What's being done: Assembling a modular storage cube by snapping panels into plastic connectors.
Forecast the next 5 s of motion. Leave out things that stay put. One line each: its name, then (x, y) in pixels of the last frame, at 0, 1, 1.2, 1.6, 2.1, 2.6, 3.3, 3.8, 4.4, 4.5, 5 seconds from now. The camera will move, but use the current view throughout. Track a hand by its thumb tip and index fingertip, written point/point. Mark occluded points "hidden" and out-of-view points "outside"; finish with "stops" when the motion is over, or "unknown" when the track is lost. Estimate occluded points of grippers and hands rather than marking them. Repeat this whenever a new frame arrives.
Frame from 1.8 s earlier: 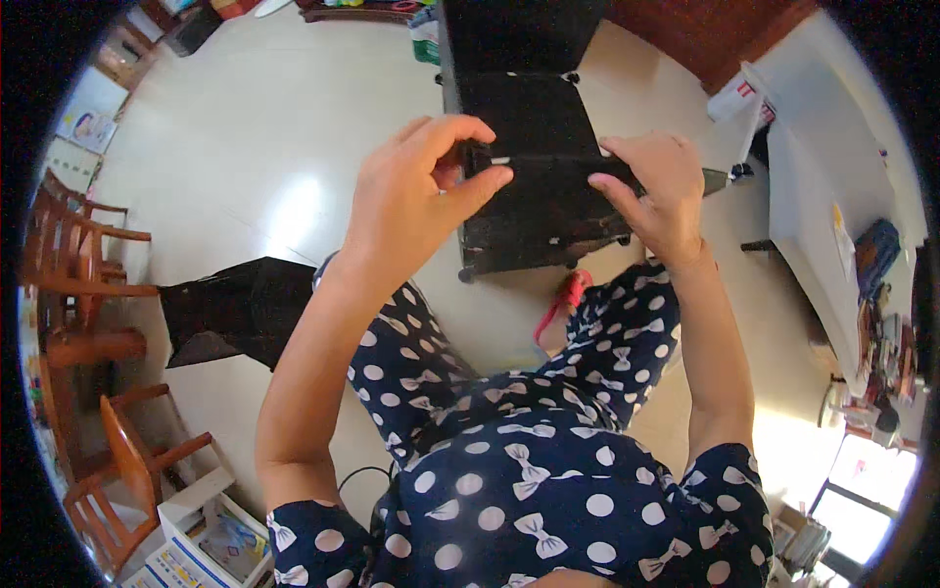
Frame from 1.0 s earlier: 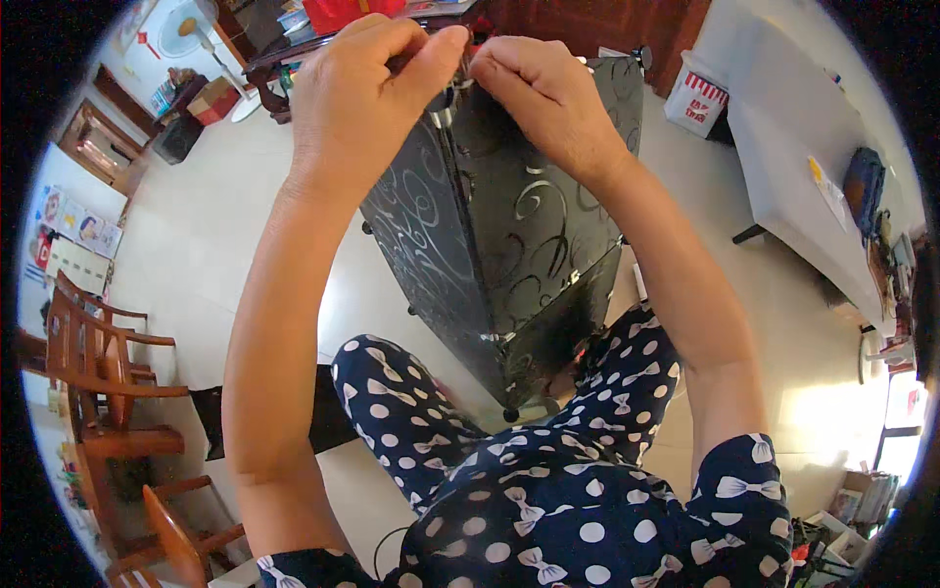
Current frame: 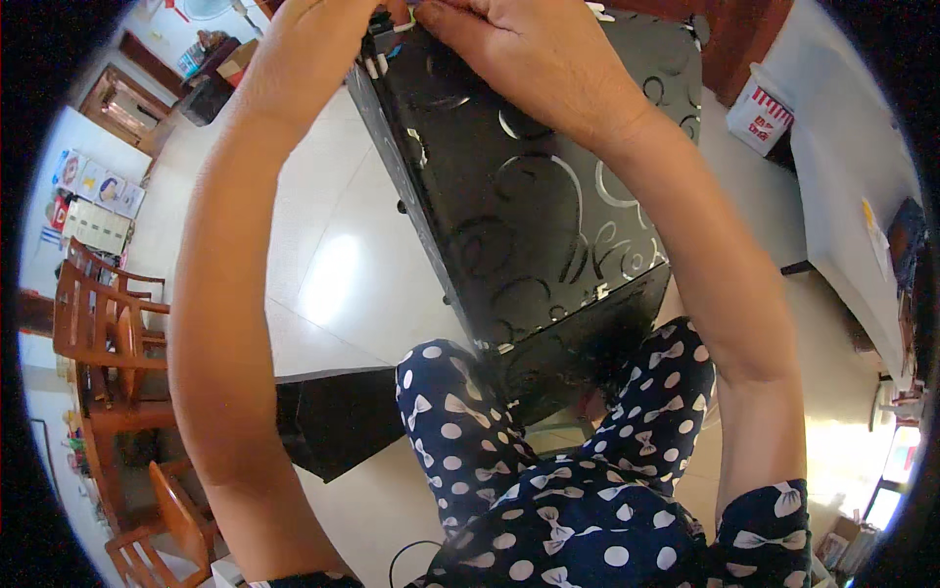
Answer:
black modular storage cube unit: (529, 213) (474, 225) (459, 230) (419, 228) (380, 239) (418, 194) (447, 209) (457, 214) (467, 203) (467, 206) (507, 179)
left hand: outside outside/(369, 0) outside (255, 44)/(320, 20) (310, 61)/(329, 24) (315, 67)/(329, 55) (309, 63)/(330, 48) (306, 63)/(329, 47) (268, 52)/(330, 29) (261, 62)/(314, 42) (236, 76)/(287, 56)
right hand: outside/(447, 10) (323, 24)/(361, 31) (324, 23)/(375, 38) (341, 24)/(388, 33) (191, 90)/(284, 57) (267, 438)/(289, 425) (375, 582)/(384, 573) (393, 570)/(391, 569) outside outside/(510, 3) (466, 32)/outside

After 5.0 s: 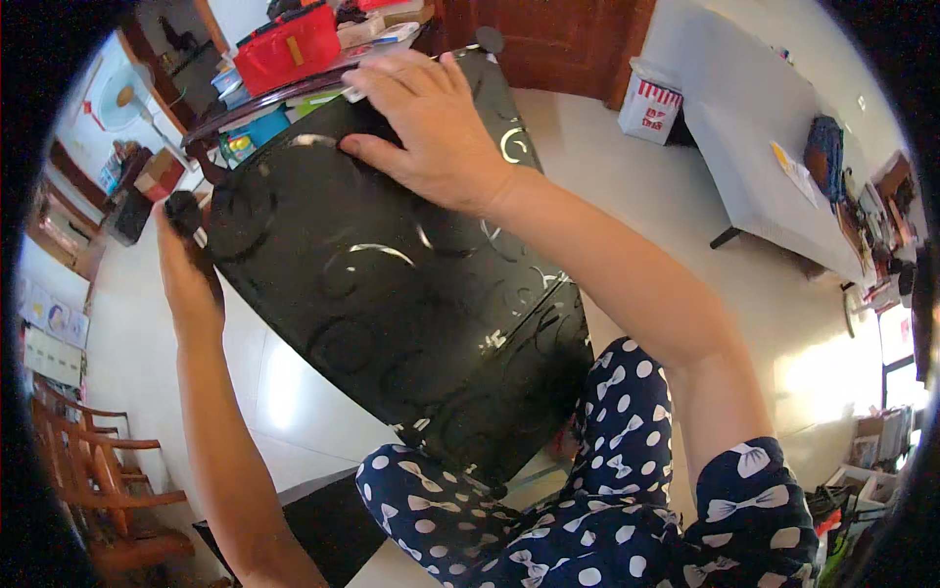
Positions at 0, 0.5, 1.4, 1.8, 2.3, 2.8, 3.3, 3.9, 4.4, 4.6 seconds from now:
black modular storage cube unit: (419, 272) (420, 277) (420, 273) (435, 306) (409, 305) (444, 354) (461, 350) (569, 299) (546, 393) (566, 357)
translucent door panel: hidden hidden hidden hidden (418, 184) (396, 203) (415, 208) (437, 203) (417, 285) (437, 256)
round black plastic connector: hidden hidden hidden hidden (569, 83) (560, 105) (563, 91) (544, 70) (524, 108) (536, 94)
left hand: (159, 217)/(199, 189) (146, 222)/(189, 197) (141, 226)/(183, 200) (175, 250)/(237, 221) (647, 384)/(623, 361) (414, 340)/(414, 292) (289, 353)/(291, 362) (686, 436)/(685, 407) (555, 456)/(552, 448) (523, 438)/(523, 431)
right hand: (351, 142)/(356, 79) (412, 103)/(425, 56) (500, 65)/(484, 66) (567, 94)/(527, 106) (585, 98)/(561, 110) (613, 252)/(588, 205) (668, 298)/(667, 283) (728, 180)/(725, 158) (629, 380)/(593, 308) (619, 359)/(580, 312)

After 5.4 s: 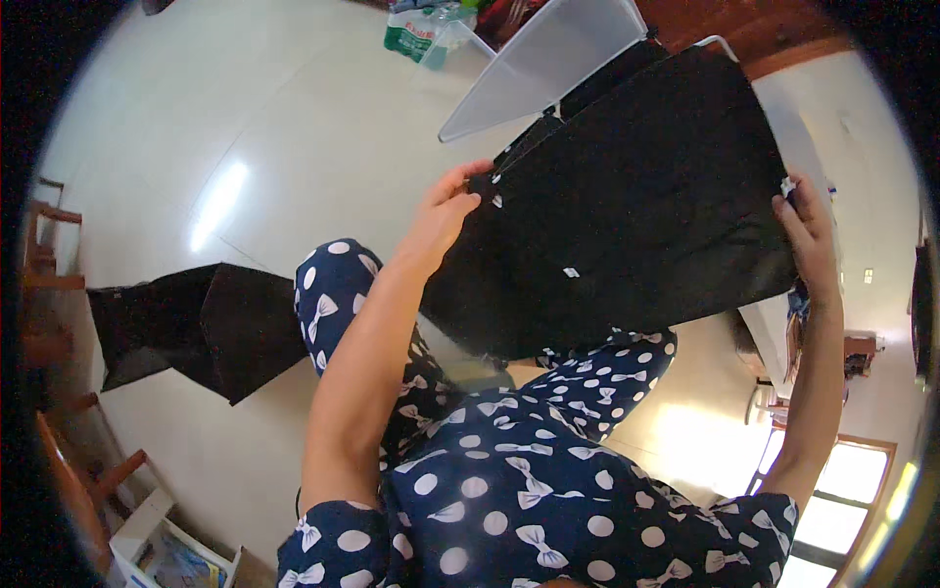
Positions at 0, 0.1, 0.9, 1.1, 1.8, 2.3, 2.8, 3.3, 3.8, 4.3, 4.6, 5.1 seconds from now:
black modular storage cube unit: (617, 213) (623, 213) (590, 228) (576, 195) (569, 154) (567, 149) (566, 149) (561, 147) (565, 157) (569, 153) (572, 151) (594, 150)
translucent door panel: (551, 62) (553, 55) (631, 79) (582, 40) (507, 13) outside (535, 5) (524, 3) outside outside outside outside
round black plastic connector: hidden hidden hidden hidden (627, 11) (632, 7) (632, 7) hidden hidden hidden hidden outside
left hand: (476, 201)/(490, 169) (490, 200)/(504, 165) (531, 219)/(562, 175) (521, 176)/(534, 135) (559, 179)/(567, 174) (570, 214)/(564, 190) (577, 239)/(570, 200) (581, 257)/(577, 226) (604, 269)/(605, 235) (608, 280)/(608, 246) (606, 271)/(607, 238) (591, 299)/(584, 278)
right hand: (775, 202)/(773, 164) (788, 197)/(786, 163) (605, 169)/(599, 138) (610, 154)/(592, 117) (583, 162)/(578, 133) (589, 191)/(601, 170) (602, 208)/(608, 182) (612, 226)/(624, 211) (631, 246)/(643, 227) (635, 254)/(646, 238) (645, 246)/(643, 230) (622, 285)/(627, 282)

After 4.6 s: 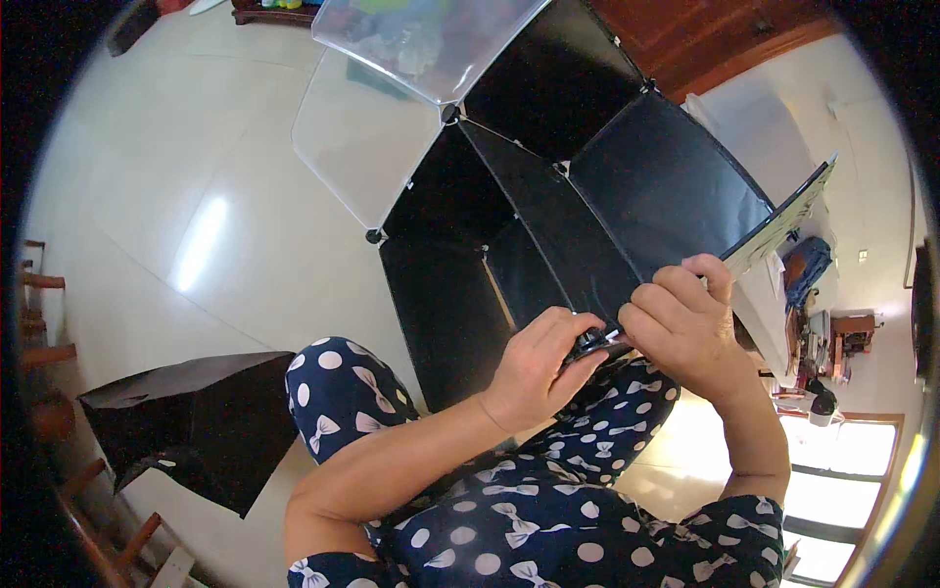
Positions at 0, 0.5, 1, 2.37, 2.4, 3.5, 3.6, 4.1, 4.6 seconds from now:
black modular storage cube unit: (555, 235) (579, 224) (561, 221) (566, 183) (565, 182) (599, 184) (606, 174) (576, 132) (565, 121)
translucent door panel: (426, 37) (462, 10) (477, 19) (376, 117) (376, 116) (367, 109) (366, 102) (335, 112) (322, 116)
round black plastic connector: hidden outside (594, 14) (499, 38) (497, 37) (505, 62) (510, 67) (459, 87) (466, 89)
left hand: (599, 357)/(598, 325) (585, 380)/(577, 360) (519, 351)/(519, 327) (237, 164)/(212, 107) (239, 161)/(215, 103) (494, 82)/(475, 68) (492, 87)/(472, 77) (447, 113)/(428, 102) (441, 104)/(432, 99)
right hand: (638, 333)/(635, 320) (615, 373)/(621, 371) (539, 346)/(545, 342) (594, 293)/(598, 291) (593, 293)/(597, 292) (534, 132)/(544, 110) (528, 79)/(531, 62) (470, 84)/(461, 77) (424, 93)/(454, 87)

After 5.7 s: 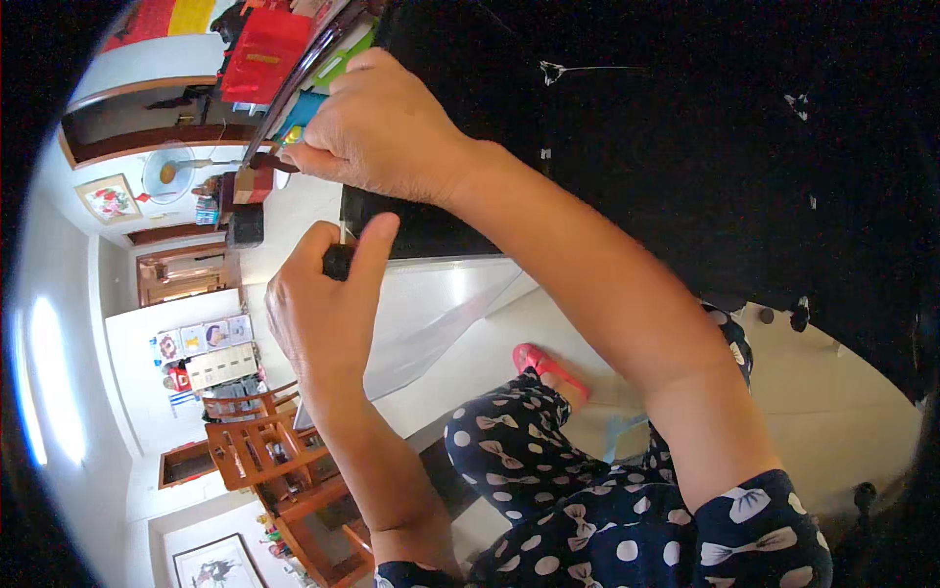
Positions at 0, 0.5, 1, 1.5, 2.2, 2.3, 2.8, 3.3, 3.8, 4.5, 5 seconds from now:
black modular storage cube unit: (661, 162) (646, 148) (624, 138) (641, 136) (657, 156) (658, 149) (670, 158) (781, 205) (576, 225) (497, 329) (670, 180)
translucent door panel: (419, 316) (414, 293) (373, 275) (373, 277) (403, 315) (402, 321) (379, 371) (396, 376) (366, 388) (305, 447) (319, 488)
round black plastic connector: (339, 262) (339, 276) (331, 279) (333, 252) (339, 250) (340, 259) (330, 271) (332, 270) (337, 284) hidden hidden
left hand: (357, 216)/(344, 262) (336, 233)/(339, 254) (324, 238)/(333, 247) (354, 218)/(338, 253) (377, 243)/(336, 268) (387, 262)/(348, 271) (376, 279)/(383, 288) (372, 290)/(372, 305) (395, 291)/(382, 314) (324, 398)/(325, 393) (440, 547)/(402, 496)
right hand: (296, 162)/(344, 155) (287, 164)/(337, 161) (281, 150)/(330, 156) (294, 131)/(339, 137) (289, 142)/(342, 138) (292, 144)/(344, 140) (310, 321)/(327, 240) (335, 333)/(339, 259) (282, 256)/(320, 228) (330, 168)/(369, 145) (327, 126)/(370, 86)

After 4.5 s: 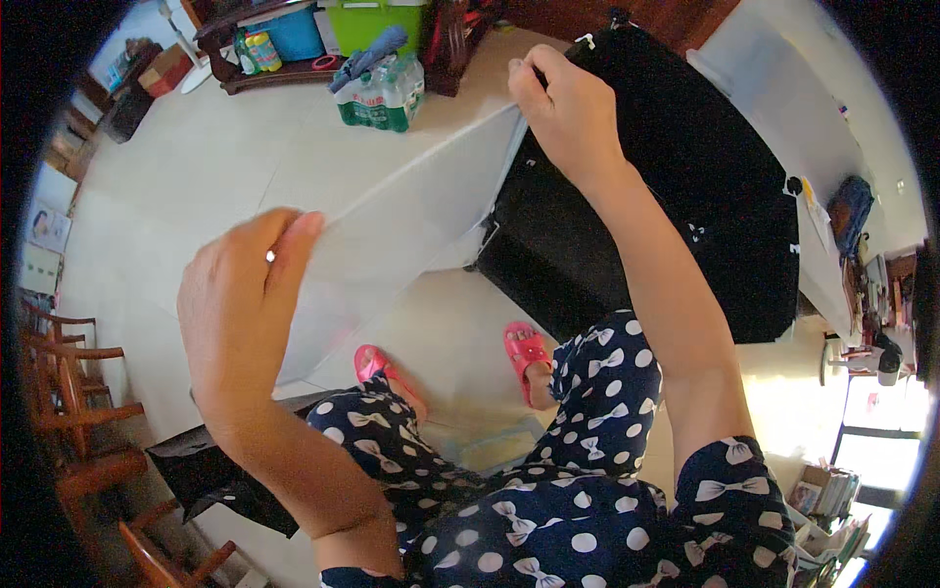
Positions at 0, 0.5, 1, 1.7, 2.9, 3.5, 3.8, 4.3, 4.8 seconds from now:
black modular storage cube unit: (646, 198) (648, 205) (647, 205) (629, 221) (570, 230) (573, 215) (675, 231) (694, 243) (649, 203)
translucent door panel: (404, 228) (477, 262) (605, 277) (626, 316) (610, 347) (604, 345) (706, 379) stops
round black plastic connector: hidden hidden (517, 66) (560, 191) (630, 276) (642, 271) (606, 261) (622, 271) (678, 401)
left hand: (325, 229)/(307, 234) (438, 467)/(428, 370) (627, 438)/(667, 369) (550, 241)/(522, 176) (600, 304)/(576, 236) (604, 281)/(593, 212) (619, 164)/(624, 162) (662, 148)/(618, 176) (588, 58)/(557, 87)
right hand: (510, 70)/(534, 84) (506, 48)/(529, 56) (511, 89)/(519, 57) (562, 224)/(542, 177) (572, 275)/(620, 237) (611, 255)/(635, 245) (580, 267)/(617, 272) (600, 263)/(624, 271) (646, 371)/(653, 370)

